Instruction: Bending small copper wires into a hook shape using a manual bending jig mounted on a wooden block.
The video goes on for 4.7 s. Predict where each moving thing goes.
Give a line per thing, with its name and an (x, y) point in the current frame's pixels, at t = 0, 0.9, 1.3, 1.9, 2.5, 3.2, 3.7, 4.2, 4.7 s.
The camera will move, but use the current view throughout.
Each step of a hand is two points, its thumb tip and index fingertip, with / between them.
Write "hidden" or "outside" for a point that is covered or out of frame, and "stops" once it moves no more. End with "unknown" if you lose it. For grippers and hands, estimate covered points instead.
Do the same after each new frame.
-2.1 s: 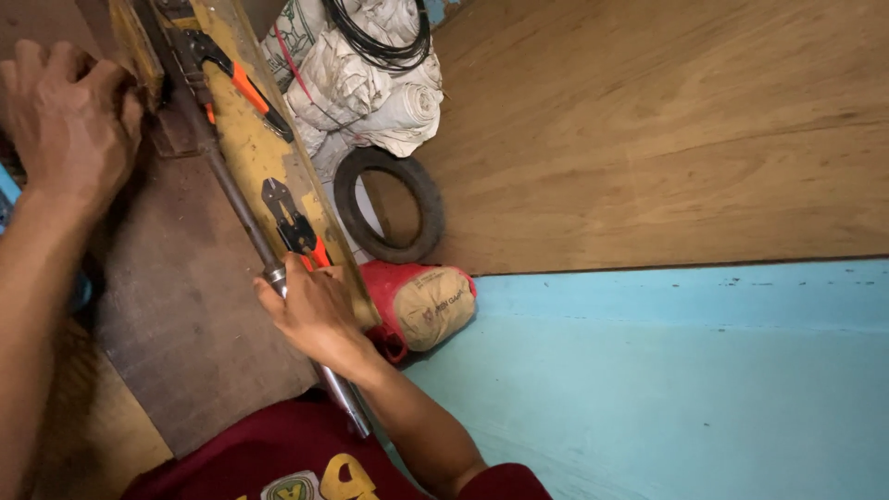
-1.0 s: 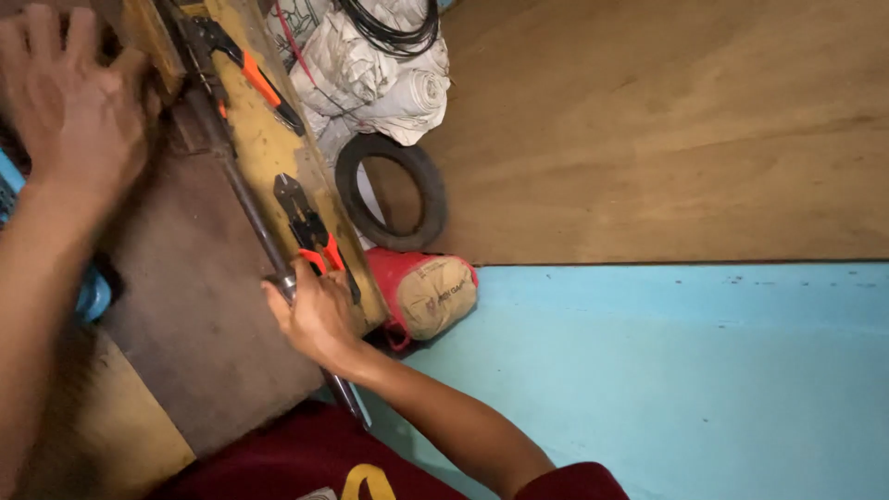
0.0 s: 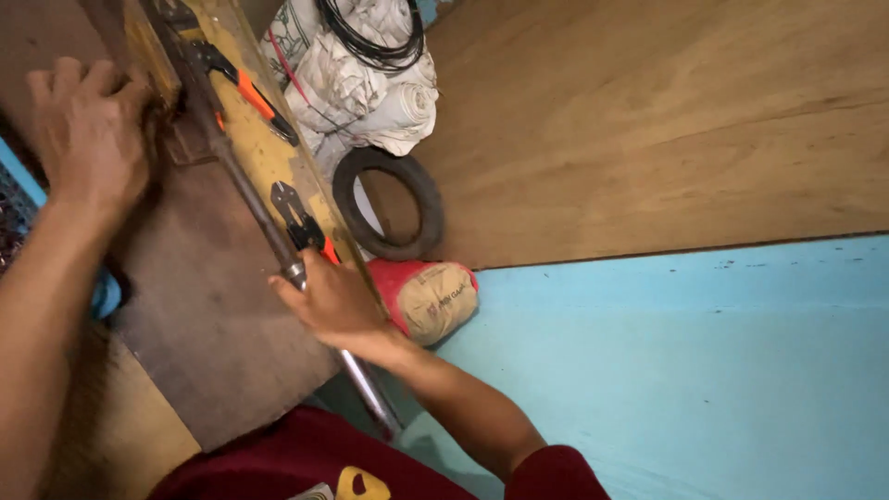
metal bending lever: (293, 269) (289, 274) (285, 278) stops
small copper wire: hidden (92, 180) (17, 197) outside outside outside hidden hidden hidden
left hand: (148, 102)/(141, 96) (84, 190)/(79, 186) (7, 223)/outside outside outside outside outside outside outside
right hand: (271, 280)/(305, 280) (270, 288)/(299, 281) (260, 280)/(290, 242) outside outside outside outside outside outside

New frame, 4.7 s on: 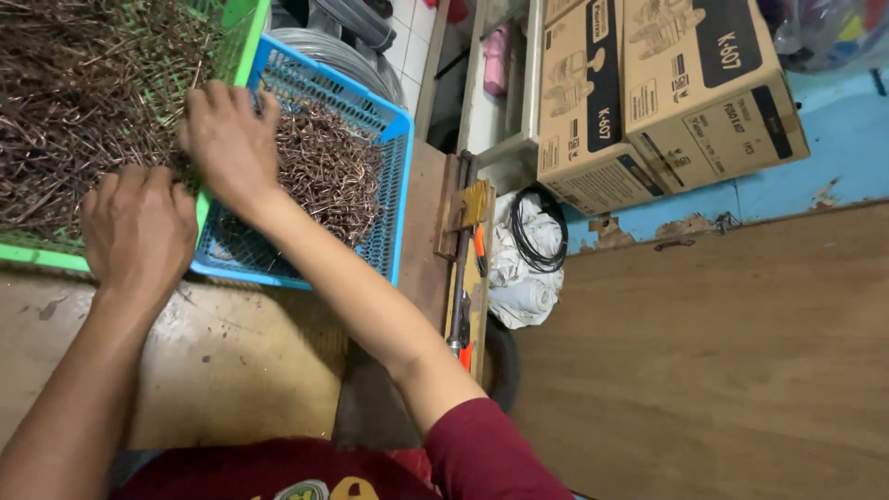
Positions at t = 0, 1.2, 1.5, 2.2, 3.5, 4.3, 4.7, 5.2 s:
metal bending lever: (454, 343) (454, 343) (458, 345) (489, 335) (484, 342) (453, 350) (449, 352) (442, 348)
small copper wire: hidden (435, 249) (446, 257) (445, 239) (445, 222) (446, 220) (457, 224) (470, 227)
left hand: (175, 191)/(170, 185) (414, 251)/(412, 247) (424, 258)/(418, 255) (430, 236)/(418, 235) (445, 218)/(440, 215) (445, 216)/(444, 211) (444, 222)/(437, 216) (459, 253)/(454, 242)
right hand: (180, 122)/(193, 113) (422, 253)/(420, 250) (459, 308)/(474, 301) (489, 333)/(488, 353) (484, 337)/(486, 354) (457, 346)/(464, 348) (453, 345)/(457, 357) (443, 345)/(449, 350)

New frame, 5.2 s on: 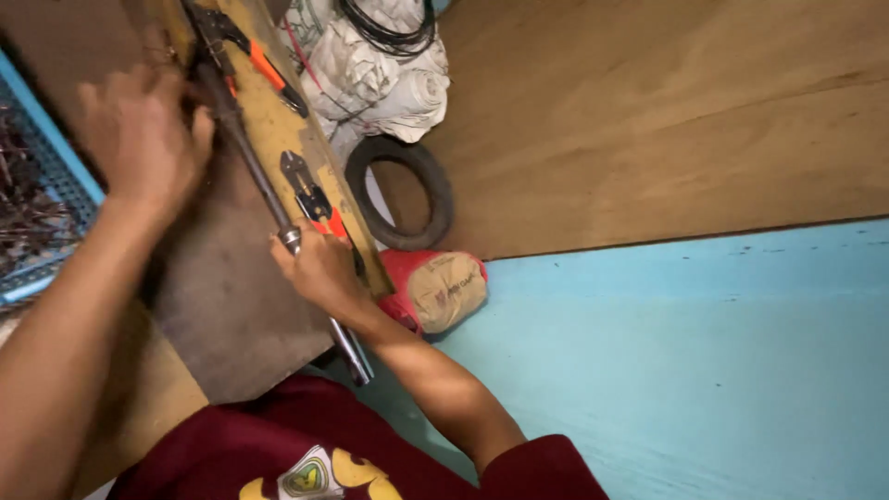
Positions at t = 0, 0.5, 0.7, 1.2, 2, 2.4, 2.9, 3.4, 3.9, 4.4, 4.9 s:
metal bending lever: (290, 237) (291, 240) (290, 242) (295, 249) (297, 253) (297, 265) (294, 246) (316, 223) (297, 248) (297, 244) (275, 252)
small copper wire: (189, 53) (189, 53) (189, 53) (189, 53) hidden hidden (175, 60) (215, 113) (16, 128) hidden hidden
left hand: (204, 109)/(184, 95) (258, 220)/(276, 208) (263, 223)/(282, 205) (299, 238)/(269, 220) (163, 22)/(155, 5) (149, 16)/outside (161, 49)/(148, 45) (204, 113)/(177, 113) outside outside outside
right hand: (274, 242)/(294, 239) (287, 272)/(303, 267) (285, 273)/(305, 272) (286, 270)/(303, 267) (288, 273)/(306, 280) (286, 282)/(303, 283) (286, 273)/(303, 270) (308, 257)/(328, 271) (288, 273)/(290, 252) (287, 272)/(303, 268) (235, 272)/(248, 225)

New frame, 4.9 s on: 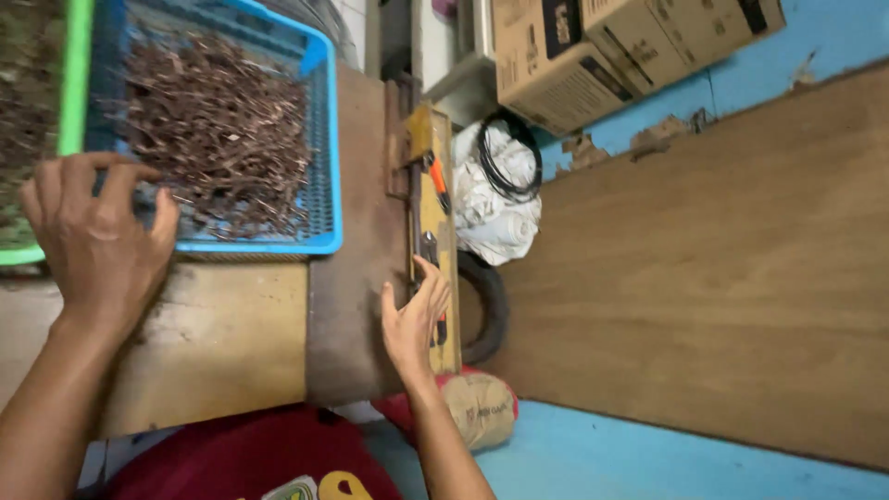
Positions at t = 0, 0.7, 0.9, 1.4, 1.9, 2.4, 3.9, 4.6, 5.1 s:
metal bending lever: (415, 285) (415, 285) (415, 285) (415, 285) (415, 285) (415, 285) (420, 297) (465, 278) (460, 280)
small copper wire: hidden hidden hidden hidden hidden hidden (376, 194) (399, 178) (397, 165)
left hand: (150, 189)/(146, 178) (17, 195)/(2, 181) (34, 193)/outside (32, 181)/outside (17, 177)/outside outside (356, 199)/(345, 191) (386, 176)/(380, 165) (388, 162)/(385, 152)
right hand: (390, 287)/(416, 259) (62, 182)/(60, 155) (3, 124)/outside outside/(37, 124) outside (74, 131)/(54, 116) (409, 307)/(417, 308) (453, 297)/(457, 304) (447, 300)/(453, 306)

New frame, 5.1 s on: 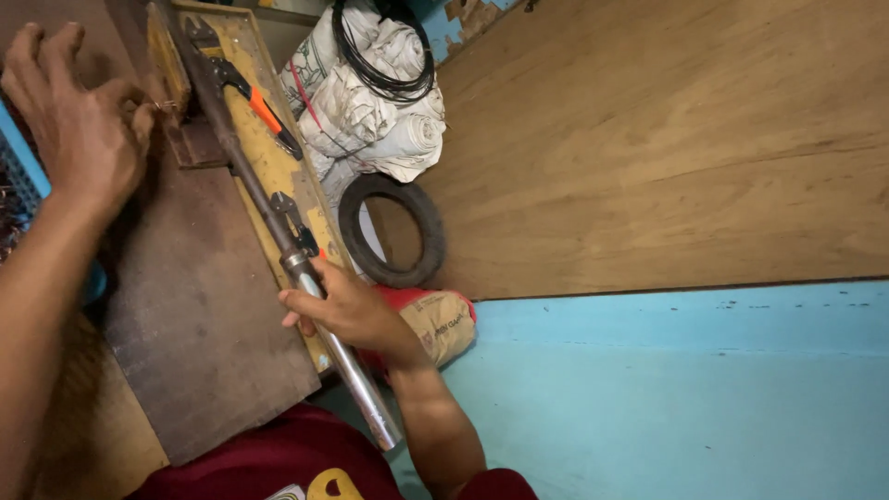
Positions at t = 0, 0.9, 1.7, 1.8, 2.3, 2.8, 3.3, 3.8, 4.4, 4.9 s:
metal bending lever: (294, 260) (283, 284) (279, 285) (280, 285) (280, 288) (283, 291) (288, 298) (295, 274) (287, 291) (282, 288)
small copper wire: (165, 107) (173, 102) (168, 103) (168, 97) (177, 95) (179, 104) (182, 113) (185, 123) (80, 169) hidden
left hand: (146, 107)/(133, 93) (148, 100)/(142, 99) (156, 97)/(136, 92) (155, 93)/(137, 96) (169, 100)/(145, 85) (166, 98)/(143, 84) (155, 74)/(148, 86) (171, 116)/(159, 118) (30, 189)/(13, 191) outside
right hand: (279, 296)/(295, 298) (268, 313)/(288, 320) (266, 305)/(287, 298) (267, 303)/(287, 292) (264, 304)/(282, 303) (270, 307)/(289, 309) (273, 311)/(291, 311) (280, 297)/(295, 281) (272, 312)/(299, 295) (267, 308)/(285, 291)

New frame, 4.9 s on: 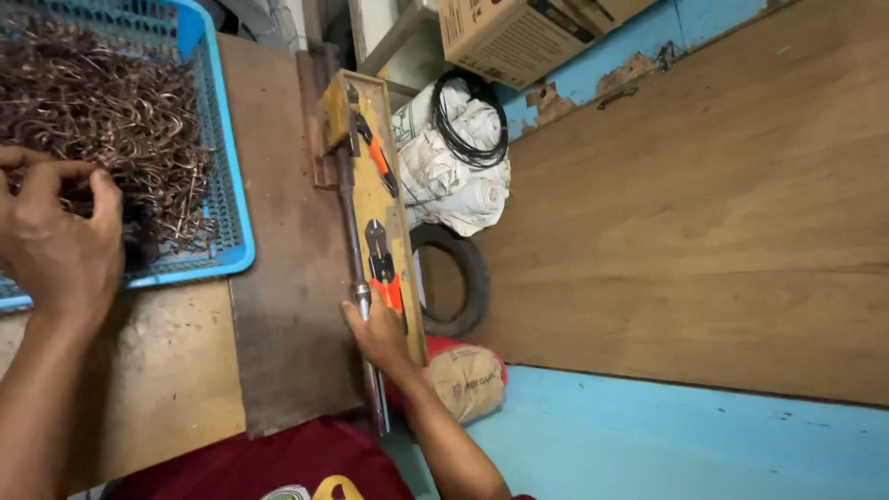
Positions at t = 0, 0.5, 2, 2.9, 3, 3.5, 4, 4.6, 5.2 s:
metal bending lever: (361, 289) (360, 291) (360, 294) (360, 294) (360, 294) (360, 294) (360, 294) (361, 291) (407, 266)
small copper wire: hidden hidden hidden (96, 225) (144, 246) (269, 280) (321, 270) (315, 197) (330, 162)
left hand: (89, 172)/(89, 169) (73, 191)/(57, 187) outside (33, 229)/(32, 210) (91, 243)/(95, 231) (231, 271)/(227, 265) (288, 264)/(287, 267) (288, 198)/(278, 199) (305, 163)/(298, 156)
right hand: (346, 303)/(360, 294) (343, 299)/(368, 279) outside (140, 234)/(144, 217) (181, 251)/(187, 240) (296, 290)/(290, 279) (342, 274)/(337, 257) (348, 284)/(362, 284) (399, 267)/(383, 262)

